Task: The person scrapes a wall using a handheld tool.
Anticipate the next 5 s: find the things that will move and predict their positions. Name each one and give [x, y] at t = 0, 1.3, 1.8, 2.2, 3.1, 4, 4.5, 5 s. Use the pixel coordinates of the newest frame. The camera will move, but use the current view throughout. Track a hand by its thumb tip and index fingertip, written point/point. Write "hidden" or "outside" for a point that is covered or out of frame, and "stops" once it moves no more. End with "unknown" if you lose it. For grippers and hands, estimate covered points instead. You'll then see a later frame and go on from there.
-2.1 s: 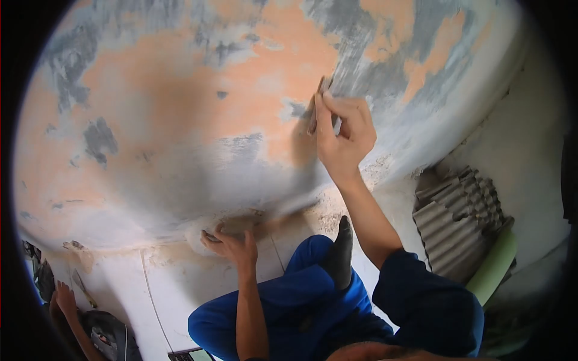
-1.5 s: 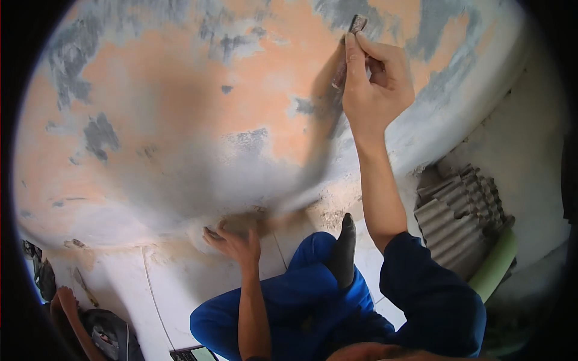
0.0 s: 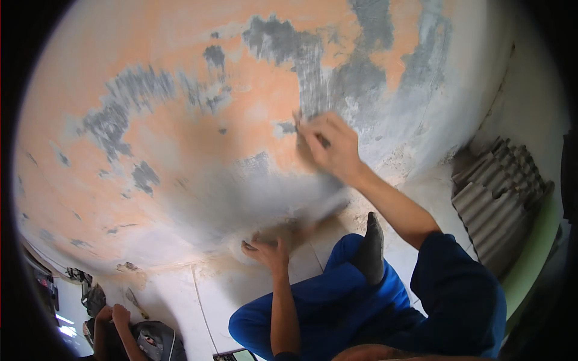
folded strip of sandpaper: [299, 129] [308, 239] [289, 231] [298, 152] [295, 124] [305, 120] [312, 116] [294, 134]
left hand: [280, 238]/[255, 235] [316, 249]/[307, 236] [292, 239]/[291, 236] [290, 161]/[294, 152] [279, 135]/[293, 126] [292, 125]/[304, 122] [300, 122]/[309, 120] [287, 139]/[293, 135]
right hand: [308, 128]/[307, 127] [309, 238]/[313, 228] [306, 235]/[309, 230] [301, 243]/[306, 237] [299, 249]/[304, 243] stops

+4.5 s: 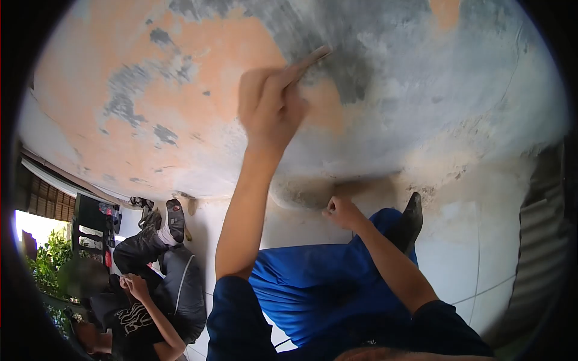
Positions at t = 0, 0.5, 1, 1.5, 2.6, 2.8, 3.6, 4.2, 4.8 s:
folded strip of sandpaper: [305, 63] [288, 87] [300, 77] [291, 45] [288, 176] [289, 182] [339, 191] [354, 111] [337, 104]
left hand: [291, 73]/[296, 70] [281, 93]/[283, 90] [292, 82]/[292, 84] [296, 56]/[290, 63] [286, 180]/[293, 176] [287, 185]/[293, 181] [335, 199]/[337, 196] [286, 182]/[279, 181] [286, 179]/[278, 180]
right hand: [328, 213]/[335, 209] [329, 211]/[337, 206] [328, 215]/[336, 210] [326, 216]/[333, 212] [328, 218]/[334, 213] [331, 217]/[337, 211] [339, 191]/[341, 188] [351, 108]/[361, 97] [339, 98]/[342, 96]

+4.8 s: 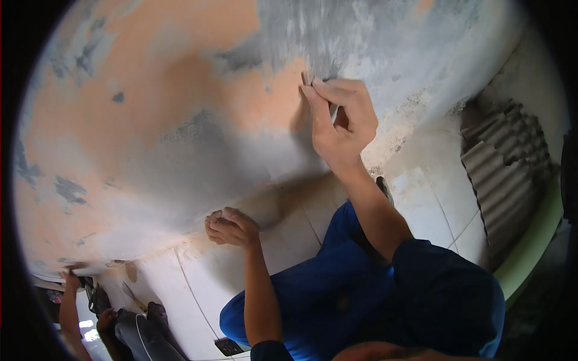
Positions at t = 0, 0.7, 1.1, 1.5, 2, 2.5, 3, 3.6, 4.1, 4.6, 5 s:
folded strip of sandpaper: [307, 93] [306, 96] [309, 82] [306, 80] [306, 91] [299, 80] [296, 93] [303, 108] [308, 67] [303, 106] [316, 91]
right hand: [307, 86]/[315, 81] [305, 86]/[313, 83] [313, 73]/[322, 68] [308, 78]/[314, 72] [311, 87]/[318, 83] [301, 82]/[307, 74] [296, 89]/[304, 81] [302, 102]/[306, 98] [307, 72]/[313, 68] [308, 95]/[310, 94] [319, 87]/[323, 85]

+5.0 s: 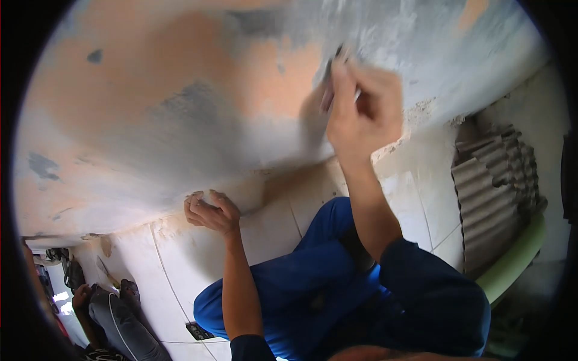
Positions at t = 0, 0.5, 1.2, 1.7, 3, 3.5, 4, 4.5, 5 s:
folded strip of sandpaper: [333, 79] [318, 96] [319, 93] [312, 104] hidden hidden hidden [313, 122] [313, 110]
right hand: [337, 75]/[343, 73] [322, 93]/[331, 92] [328, 89]/[333, 84] [321, 95]/[324, 95] [323, 96]/[329, 104] [314, 109]/[319, 114] [330, 90]/[332, 103] [321, 108]/[326, 113] [321, 107]/[322, 111]

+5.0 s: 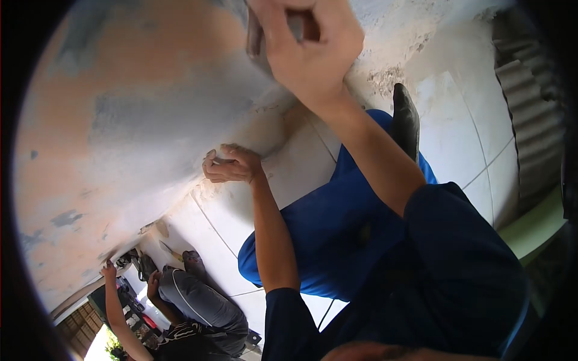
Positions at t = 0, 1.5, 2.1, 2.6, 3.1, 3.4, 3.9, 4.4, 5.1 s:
folded strip of sandpaper: [254, 27] [311, 134] [333, 120] [314, 121] [310, 128] [267, 116] [257, 125] [254, 112] [206, 1]
left hand: [226, 148]/[217, 156] [316, 154]/[306, 142] [336, 120]/[334, 117] [314, 121]/[314, 118] [314, 124]/[305, 124] [284, 117]/[276, 122] [269, 125]/[263, 127] [264, 111]/[260, 113] outside/[195, 8]
right hand: [264, 18]/[267, 23] [308, 130]/[310, 120] [342, 104]/[342, 99] [325, 117]/[318, 90] [313, 115]/[308, 101] [315, 98]/[310, 95] [328, 85]/[326, 78] [414, 137]/[422, 121] [409, 138]/[420, 117]

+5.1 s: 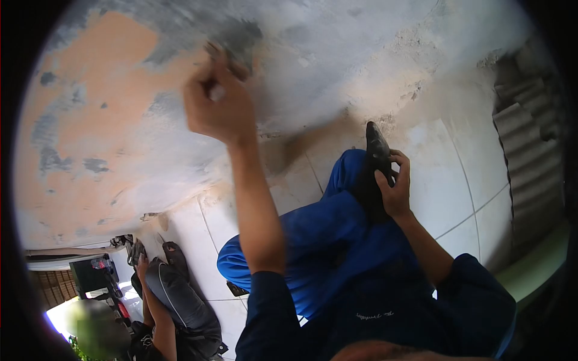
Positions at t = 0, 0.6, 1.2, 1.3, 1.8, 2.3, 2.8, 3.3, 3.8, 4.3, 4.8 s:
folded strip of sandpaper: [226, 60] [218, 49] [200, 42] [203, 44] [219, 55] [244, 73] [241, 70] [242, 78] [250, 82] [258, 87] [251, 84]
left hand: [223, 54]/[220, 62] [213, 44]/[205, 55] [198, 36]/[195, 52] [199, 36]/[195, 51] [218, 50]/[208, 61] [237, 69]/[233, 79] [237, 64]/[232, 74] [242, 79]/[237, 82] [249, 81]/[247, 86] [253, 86]/[252, 89] [248, 85]/[244, 87]

